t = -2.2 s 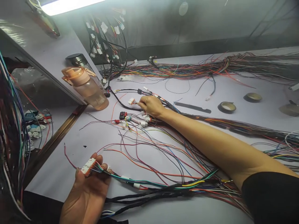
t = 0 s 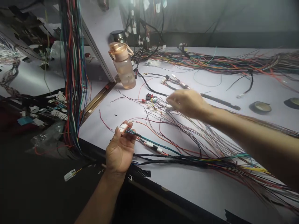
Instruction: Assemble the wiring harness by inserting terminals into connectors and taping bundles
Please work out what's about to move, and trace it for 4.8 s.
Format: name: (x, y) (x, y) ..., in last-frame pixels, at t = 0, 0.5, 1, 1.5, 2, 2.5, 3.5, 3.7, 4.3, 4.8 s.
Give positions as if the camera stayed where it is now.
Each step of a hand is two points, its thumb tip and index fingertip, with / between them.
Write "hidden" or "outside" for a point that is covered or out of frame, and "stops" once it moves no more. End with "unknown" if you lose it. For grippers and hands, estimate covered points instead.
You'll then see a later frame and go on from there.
left hand: (118, 127)/(124, 124) (116, 129)/(119, 127) (115, 129)/(119, 128) (123, 130)/(123, 131) (117, 126)/(123, 125) (117, 128)/(122, 124) (117, 126)/(123, 124) (117, 127)/(122, 125) (118, 127)/(122, 126) (118, 126)/(124, 124)

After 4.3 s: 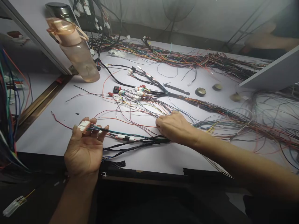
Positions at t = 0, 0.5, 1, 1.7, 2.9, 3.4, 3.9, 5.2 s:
thin dark red wire: (128, 123) (128, 123) (151, 115) (150, 102) hidden (123, 118) (114, 121) (97, 133)
right hand: (164, 125)/(164, 129) (168, 121)/(168, 124) (161, 123)/(157, 124) (150, 103)/(152, 107) unknown

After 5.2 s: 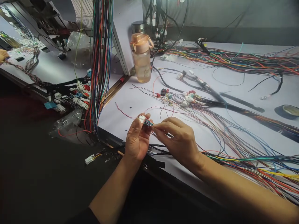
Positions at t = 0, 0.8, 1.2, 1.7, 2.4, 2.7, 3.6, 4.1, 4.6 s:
left hand: (140, 120)/(143, 116) (136, 117)/(143, 115) (135, 117)/(143, 115) (136, 117)/(144, 115) (137, 117)/(144, 115) (137, 118)/(144, 116) (135, 116)/(146, 115) (139, 118)/(147, 116) (143, 122)/(148, 118)

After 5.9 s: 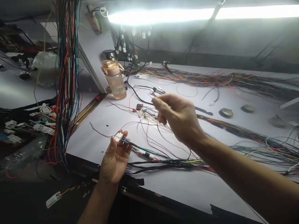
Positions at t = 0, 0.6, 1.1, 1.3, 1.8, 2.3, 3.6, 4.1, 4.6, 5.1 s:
wire harness with white multi-pin connector: (119, 137) (120, 136) (118, 135) (118, 137) (113, 147) (110, 162) (117, 147) (118, 146) (120, 145) (121, 145)
thin dark red wire: (158, 121) (132, 124) hidden hidden hidden hidden hidden hidden hidden hidden
left hand: (114, 136)/(119, 132) (116, 136)/(121, 131) (114, 134)/(121, 131) (112, 134)/(119, 132) (109, 149)/(114, 143) (104, 165)/(113, 156) (113, 151)/(121, 141) (113, 150)/(122, 140) (115, 146)/(124, 140) (115, 146)/(124, 140)
right hand: (152, 101)/(152, 109) (126, 118)/(122, 124) (162, 156)/(157, 150) (165, 162)/(159, 154) (169, 161)/(166, 159) (169, 162)/(167, 162) (165, 139)/(168, 141) (196, 132)/(194, 132) (224, 156)/(219, 148) (219, 167)/(217, 164)

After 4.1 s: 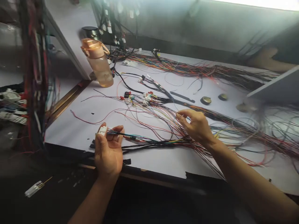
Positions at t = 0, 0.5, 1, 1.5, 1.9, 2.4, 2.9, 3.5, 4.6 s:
right hand: (178, 116)/(177, 117) (199, 135)/(196, 129) (195, 144)/(194, 142) (193, 138)/(191, 138) (174, 122)/(172, 123) (157, 103)/(154, 103) (154, 105)/(154, 107) (157, 102)/(156, 104) (158, 110)/(159, 114)

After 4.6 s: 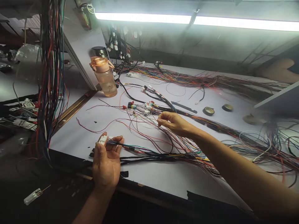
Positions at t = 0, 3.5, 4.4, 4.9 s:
thin blue wire: hidden (210, 138) (196, 111) (198, 126)
left hand: (97, 144)/(107, 135) (99, 138)/(111, 135) stops
right hand: (158, 121)/(159, 124) (223, 129)/(218, 136) (201, 104)/(200, 110) (201, 124)/(196, 129)

